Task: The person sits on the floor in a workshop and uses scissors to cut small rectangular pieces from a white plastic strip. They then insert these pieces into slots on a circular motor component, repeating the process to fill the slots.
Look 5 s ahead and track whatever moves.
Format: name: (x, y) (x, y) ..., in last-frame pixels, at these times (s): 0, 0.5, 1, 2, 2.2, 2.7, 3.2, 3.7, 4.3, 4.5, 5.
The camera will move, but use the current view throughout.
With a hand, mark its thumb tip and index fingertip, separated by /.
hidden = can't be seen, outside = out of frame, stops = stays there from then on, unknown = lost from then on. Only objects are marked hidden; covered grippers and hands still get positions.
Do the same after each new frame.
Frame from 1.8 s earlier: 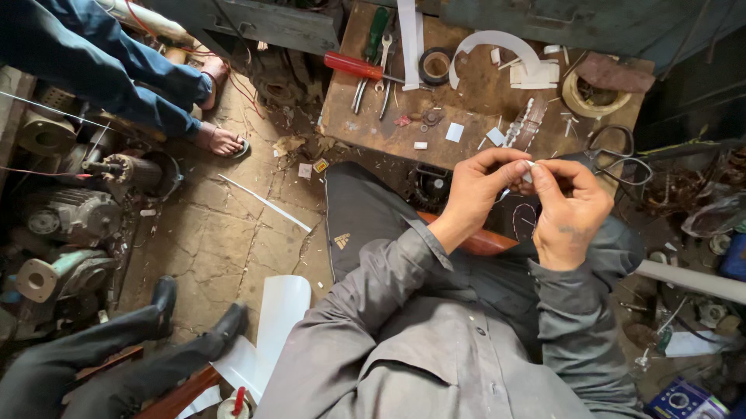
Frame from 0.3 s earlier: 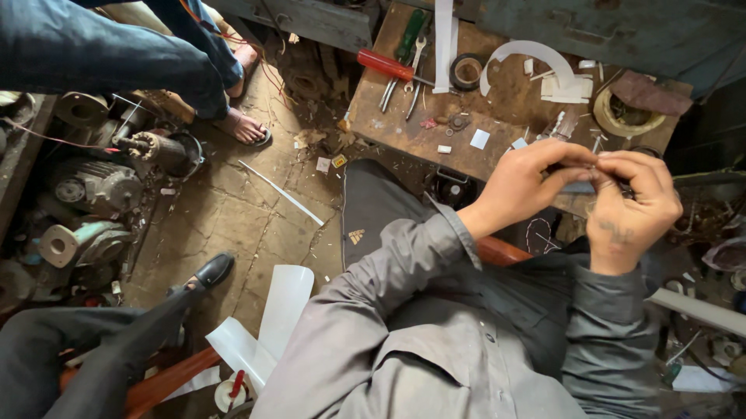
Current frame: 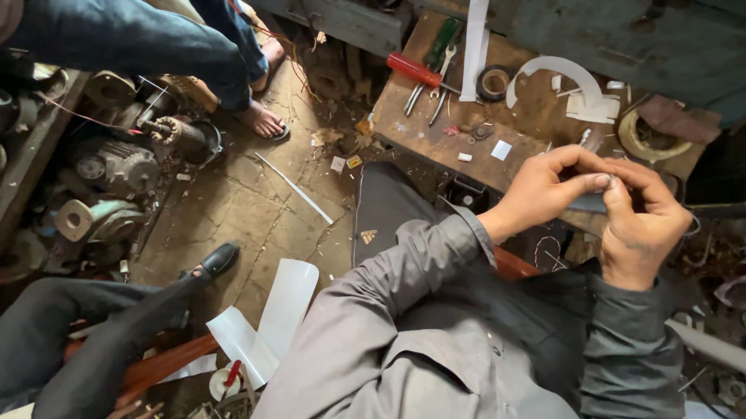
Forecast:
small folded white plastic piece: (611, 178) (607, 175) (615, 160) (632, 171) (634, 177) (625, 168) (631, 174) (619, 185) (628, 207) (621, 214) (637, 209)
left hand: (606, 180)/(605, 173) (601, 175)/(601, 173) (604, 151)/(601, 153) (623, 169)/(624, 161) (623, 173)/(627, 174) (617, 162)/(619, 165) (622, 172)/(630, 166) (605, 180)/(611, 176) (621, 204)/(617, 208) (624, 205)/(621, 209) (640, 222)/(647, 194)
right hand: (610, 180)/(610, 167) (604, 175)/(607, 170) (622, 174)/(631, 164) (633, 173)/(646, 170) (632, 178)/(642, 178) (620, 166)/(631, 168) (639, 178)/(645, 180) (631, 183)/(632, 188) (625, 207)/(632, 212) (627, 216)/(631, 223) (650, 204)/(658, 208)

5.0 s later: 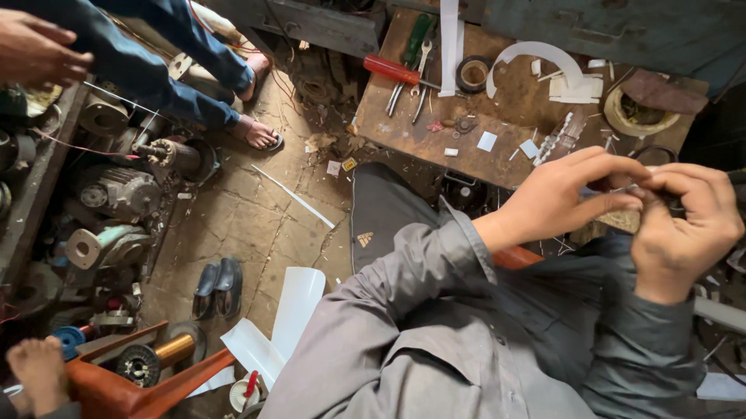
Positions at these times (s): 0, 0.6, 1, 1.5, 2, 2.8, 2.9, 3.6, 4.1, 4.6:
small folded white plastic piece: (627, 187) (624, 196) (648, 196) (618, 176) (603, 198) (597, 224) (588, 218) (569, 248) (596, 190) hidden
left hand: (631, 201)/(635, 171) (615, 199)/(611, 194) (636, 188)/(630, 191) (609, 165)/(603, 169) (593, 199)/(604, 172) (584, 225)/(585, 212) (582, 219)/(585, 207) (561, 245)/(564, 238) (562, 181)/(551, 153) (568, 142)/(559, 120)
right hand: (640, 181)/(648, 185) (622, 198)/(627, 188) (646, 189)/(659, 187) (657, 167)/(667, 181) (605, 206)/(615, 206) (601, 226)/(607, 220) (595, 231)/(598, 217) (574, 255)/(583, 251) (604, 198)/(610, 187) (584, 165)/(587, 152)

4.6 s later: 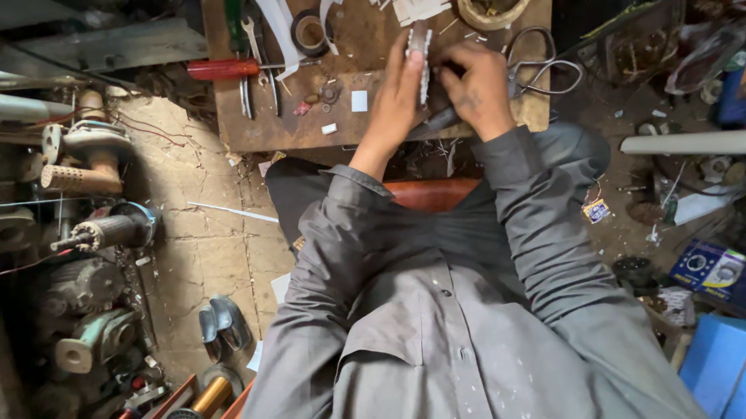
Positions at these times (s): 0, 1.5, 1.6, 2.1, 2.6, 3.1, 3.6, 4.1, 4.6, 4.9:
small white plastic square: (359, 101) (359, 101) (359, 101) (359, 101) (359, 101) (359, 101) (360, 104) (364, 95) (413, 156) (424, 183)
slotted metal motor stator ring: (418, 61) (426, 66) (433, 72) (428, 68) (417, 58) (416, 77) stops
left hand: (412, 58)/(403, 32) (443, 75)/(408, 50) (458, 89)/(412, 54) (467, 87)/(401, 58) (444, 70)/(414, 62) (383, 98)/(359, 77) (371, 111)/(358, 96) (364, 102)/(355, 89) (403, 157)/(399, 148) (420, 179)/(423, 173)
right hand: (443, 72)/(439, 58) (440, 72)/(444, 62) (442, 71)/(447, 62) (428, 72)/(443, 59) (443, 69)/(438, 58) (465, 117)/(466, 107) (441, 151)/(440, 138) (433, 168)/(430, 157) (426, 174)/(429, 155) (433, 185)/(433, 176)

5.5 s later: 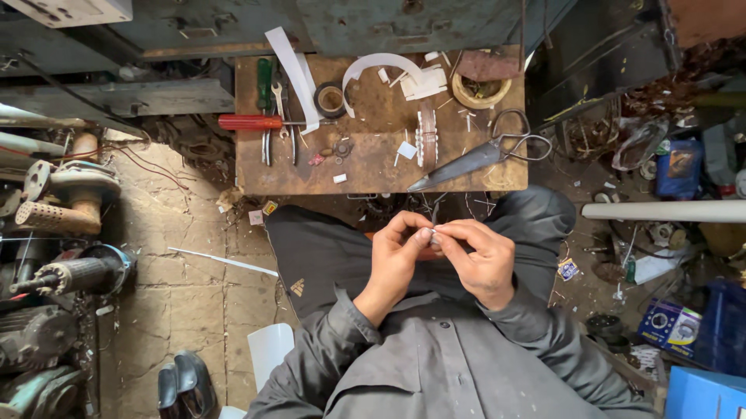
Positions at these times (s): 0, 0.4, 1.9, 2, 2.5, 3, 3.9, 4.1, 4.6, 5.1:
small white plastic square: (434, 236) (438, 231) (449, 224) (452, 224) (442, 222) (442, 220) (451, 237) (451, 237) (461, 222) (468, 225)
left hand: (428, 230)/(430, 227) (429, 230)/(430, 223) (446, 225)/(443, 216) (446, 225)/(445, 219) (435, 217)/(435, 217) (438, 222)/(437, 216) (451, 231)/(447, 231) (447, 226)/(449, 221) (466, 231)/(460, 214) (471, 232)/(466, 225)
right hand: (441, 235)/(442, 228) (445, 231)/(448, 226) (458, 227)/(457, 217) (457, 226)/(462, 219) (448, 224)/(454, 217) (452, 223)/(455, 218) (455, 244)/(461, 238) (458, 244)/(463, 231) (468, 218)/(471, 214) (471, 223)/(472, 218)

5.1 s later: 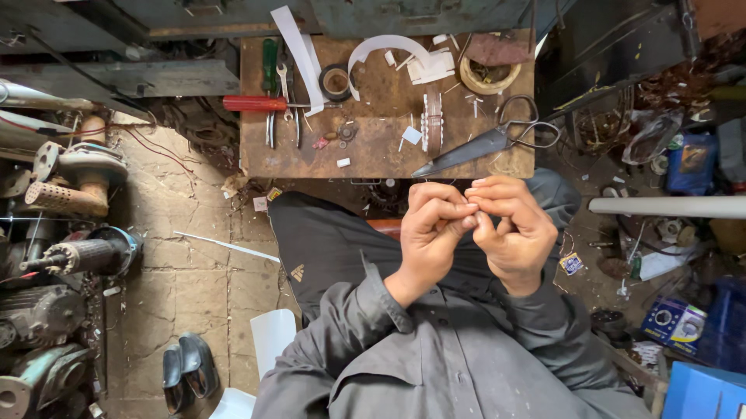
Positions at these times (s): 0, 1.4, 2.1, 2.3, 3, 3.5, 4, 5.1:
small white plastic square: (474, 211) (480, 184) (480, 189) (482, 189) (481, 184) (462, 212) (454, 178) hidden
slotted metal motor stator ring: (432, 122) (432, 122) (432, 122) (432, 122) (432, 122) (432, 122) (432, 122) (424, 107)
left hand: (477, 217)/(472, 210) (483, 193)/(475, 165) (476, 193)/(473, 187) (476, 188)/(475, 186) (472, 186)/(470, 184) (449, 207)/(452, 203) (440, 176)/(440, 170) (418, 109)/(412, 92)
right hand: (477, 209)/(478, 203) (488, 178)/(489, 170) (484, 183)/(487, 177) (483, 178)/(490, 180) (487, 187)/(489, 177) (462, 223)/(467, 209) (467, 184)/(468, 170) (446, 115)/(444, 100)

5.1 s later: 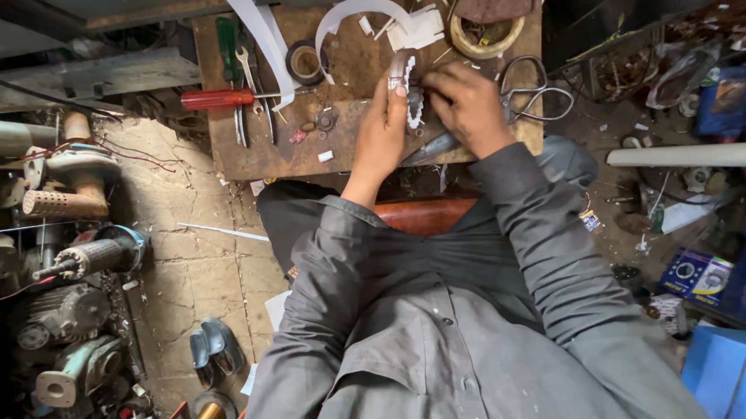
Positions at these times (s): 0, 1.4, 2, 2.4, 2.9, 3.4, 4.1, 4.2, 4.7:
small white plastic square: (400, 120) (400, 120) (398, 124) (411, 172) (439, 203) stops
slotted metal motor stator ring: (404, 88) (422, 105) (422, 105) (422, 105) (422, 105) (424, 101) (418, 104) stops
curved white plastic strip: (359, 5) (359, 5) (359, 5) (359, 5) (359, 5) (359, 5) (359, 5) (359, 5) (359, 53)
left hand: (399, 90)/(391, 67) (396, 100)/(384, 79) (394, 129)/(387, 124) (402, 178)/(398, 170) (414, 153)/(396, 120) (418, 124)/(418, 111) (404, 132)/(405, 114) (382, 123)/(378, 106) (325, 82)/(316, 78)
right hand: (432, 93)/(428, 77) (455, 136)/(454, 125) (454, 213)/(451, 207) (419, 185)/(426, 162) (450, 207)/(452, 203) (445, 211)/(444, 206) stops

